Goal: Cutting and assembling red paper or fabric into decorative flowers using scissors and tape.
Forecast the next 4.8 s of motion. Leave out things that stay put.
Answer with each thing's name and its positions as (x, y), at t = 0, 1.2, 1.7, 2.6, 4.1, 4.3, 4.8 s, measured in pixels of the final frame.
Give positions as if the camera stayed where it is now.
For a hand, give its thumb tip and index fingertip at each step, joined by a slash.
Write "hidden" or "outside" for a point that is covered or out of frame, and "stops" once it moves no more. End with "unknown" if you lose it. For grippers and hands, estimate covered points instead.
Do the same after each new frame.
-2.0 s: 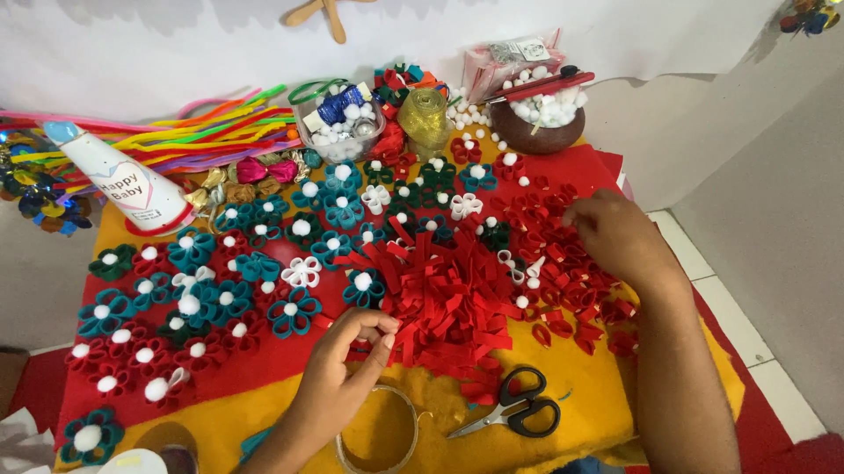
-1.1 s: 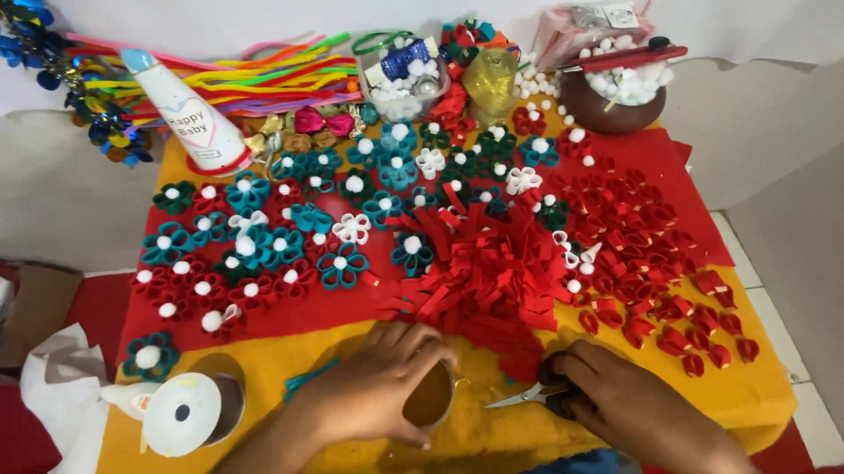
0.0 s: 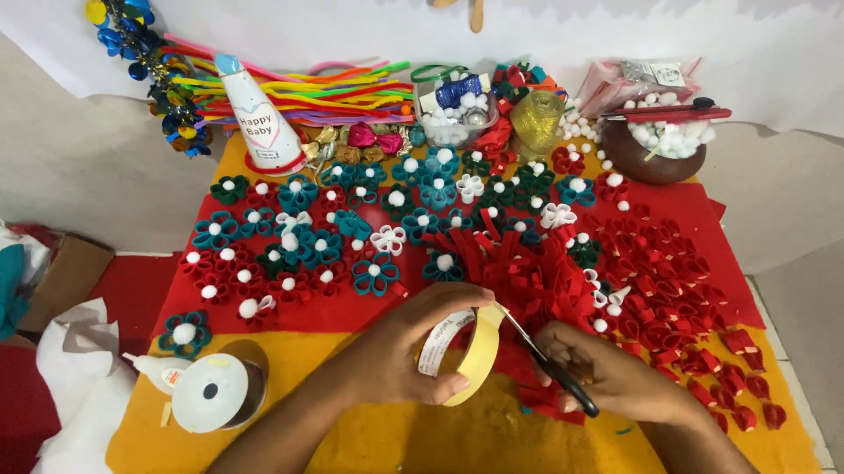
black-handled scissors: (545, 361) (553, 364) (551, 360) (551, 375) (574, 395) (570, 398) (567, 400)
yellow tape roll: (460, 353) (465, 359) (465, 359) (464, 363) (449, 402) (449, 407) (449, 410)
left hand: (461, 378)/(491, 300) (467, 384)/(498, 304) (468, 389)/(498, 303) (469, 391)/(500, 314) (459, 419)/(506, 379) (459, 425)/(508, 387) (458, 429)/(507, 389)
right hand: (557, 392)/(534, 367) (550, 397)/(550, 373) (548, 390)/(552, 374) (556, 409)/(539, 378) (586, 425)/(591, 406) (589, 429)/(593, 406) (584, 431)/(590, 413)

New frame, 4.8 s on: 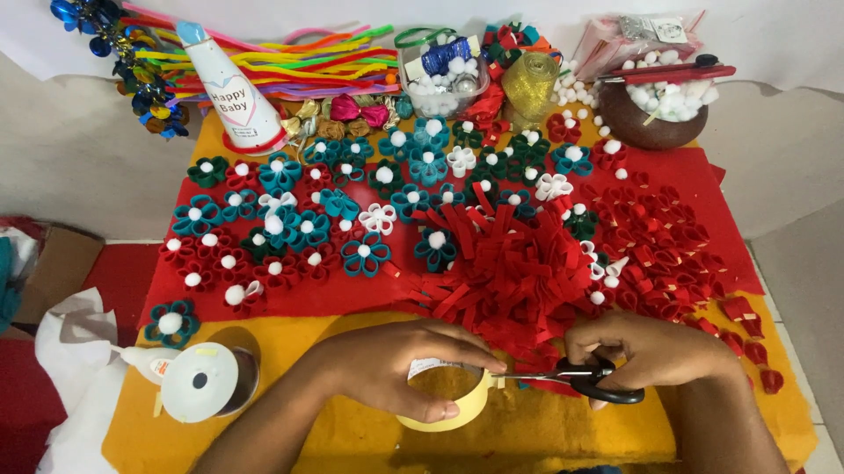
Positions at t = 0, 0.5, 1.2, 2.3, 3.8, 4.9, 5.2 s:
black-handled scissors: (564, 377) (564, 378) (570, 323) (477, 389) (441, 390) stops
yellow tape roll: (443, 392) (439, 390) (433, 370) (435, 377) stops
red felt strip: hidden hidden hidden hidden (452, 304) (473, 295) (475, 303)
small piece of yellow tape: hidden hidden (520, 276) (425, 227) (444, 250) (465, 270) (468, 274)
left hand: (452, 412)/(502, 369) (450, 408)/(499, 372) (442, 411)/(489, 341) (421, 265)/(429, 237) (450, 292)/(448, 266) (465, 309)/(463, 276) (469, 315)/(468, 276)
right hand: (581, 405)/(588, 388) (580, 400)/(586, 390) (599, 354)/(556, 344) (486, 415)/(488, 394) (461, 302)/(462, 286) (483, 279)/(481, 282) (481, 281)/(474, 286)

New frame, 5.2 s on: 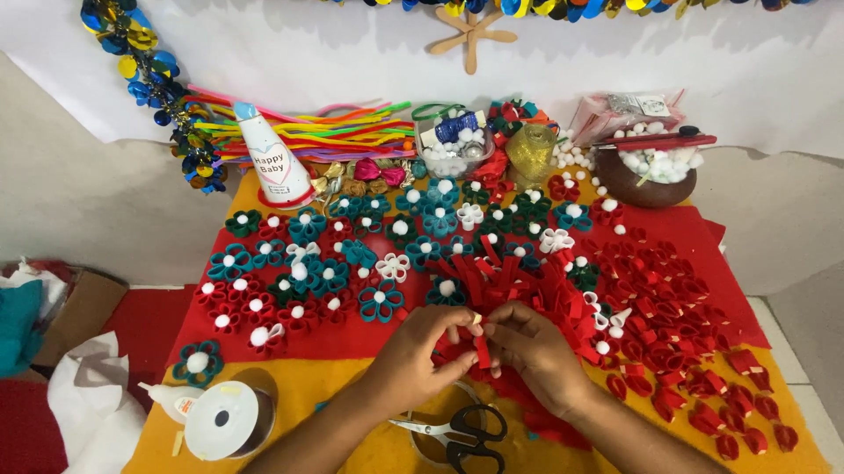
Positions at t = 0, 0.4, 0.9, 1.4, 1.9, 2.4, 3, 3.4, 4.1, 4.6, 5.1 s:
red felt strip: (483, 348) (474, 335) (473, 337) (471, 339) (472, 337) (473, 341) (476, 335) (481, 329) (489, 325) (488, 325) (479, 325)
small piece of yellow tape: (476, 319) (466, 314) (465, 307) (464, 306) (466, 308) (468, 314) hidden hidden hidden hidden (488, 319)
left hand: (477, 359)/(476, 321) (469, 347)/(465, 318) (469, 348)/(466, 310) (468, 349)/(464, 307) (469, 346)/(466, 313) (466, 349)/(468, 319) (469, 347)/(475, 315) (472, 340)/(473, 309) (485, 327)/(490, 322) (481, 329)/(488, 325) (473, 323)/(478, 317)
right hand: (489, 327)/(482, 331) (483, 332)/(479, 335) (485, 334)/(478, 332) (482, 339)/(473, 340) (477, 340)/(467, 336) (487, 332)/(480, 344) (490, 341)/(492, 304) (492, 336)/(507, 300) (500, 330)/(520, 299) (497, 333)/(517, 303) (515, 326)/(491, 317)

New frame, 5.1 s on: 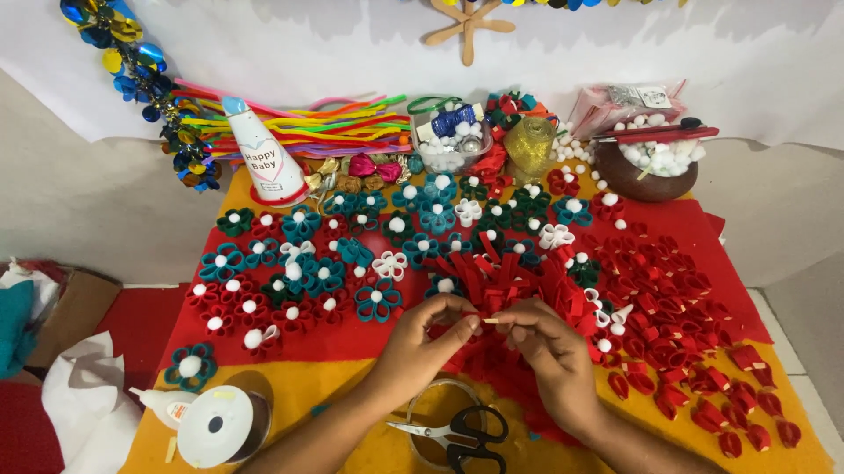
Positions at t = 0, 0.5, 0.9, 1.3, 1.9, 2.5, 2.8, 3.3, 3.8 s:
red felt strip: (481, 327) (480, 326) (481, 324) (486, 323) (491, 327) (495, 334) stops
left hand: (475, 324)/(481, 318) (474, 322)/(481, 317) (474, 322)/(481, 317) (481, 330)/(485, 322) (486, 335)/(489, 327) (489, 344)/(491, 331) stops
right hand: (519, 327)/(494, 318) (515, 325)/(492, 315) (513, 324)/(492, 312) (502, 328)/(496, 315) (500, 329)/(498, 321) (503, 338)/(518, 330) (501, 339)/(504, 335) (501, 339)/(498, 330) (499, 341)/(498, 328)

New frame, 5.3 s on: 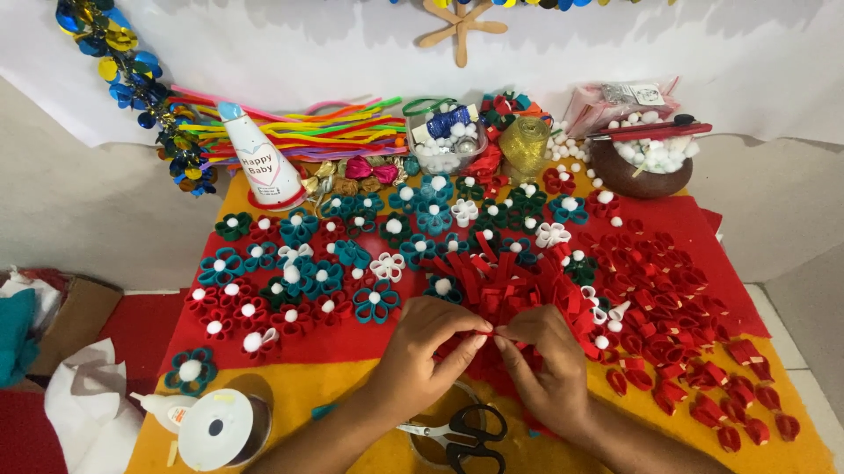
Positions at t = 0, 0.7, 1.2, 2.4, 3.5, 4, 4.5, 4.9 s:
left hand: (483, 341)/(487, 330) (480, 338)/(487, 316) (477, 334)/(482, 316) (472, 332)/(478, 310) stops

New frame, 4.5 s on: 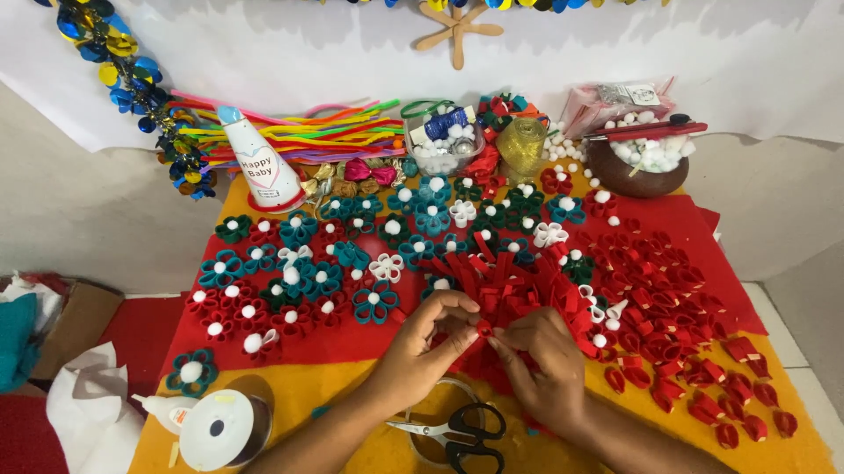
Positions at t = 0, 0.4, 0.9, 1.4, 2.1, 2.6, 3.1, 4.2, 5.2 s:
black-handled scissors: (448, 433) (448, 433) (448, 433) (448, 433) (448, 433) (448, 433) (438, 434) (546, 322) (531, 349)
yellow tape roll: (442, 420) (442, 420) (442, 420) (442, 420) (442, 420) (442, 420) (442, 420) (463, 370) (452, 348)
red felt strip: (483, 328) (482, 328) (485, 323) (485, 314) (740, 353) (707, 374) hidden hidden hidden
left hand: (472, 334)/(478, 312) (469, 332)/(474, 307) (469, 326)/(479, 313) (450, 306)/(455, 289) (459, 314)/(464, 301) (462, 320)/(467, 307) (450, 318)/(455, 308) (457, 402)/(488, 327) (449, 373)/(471, 306)
right hand: (490, 343)/(498, 342) (490, 343)/(499, 333) (493, 337)/(501, 331) (496, 326)/(499, 321) (754, 359)/(746, 355) (714, 384)/(715, 376) (470, 472)/(459, 426) (581, 330)/(508, 348) (527, 365)/(505, 351)

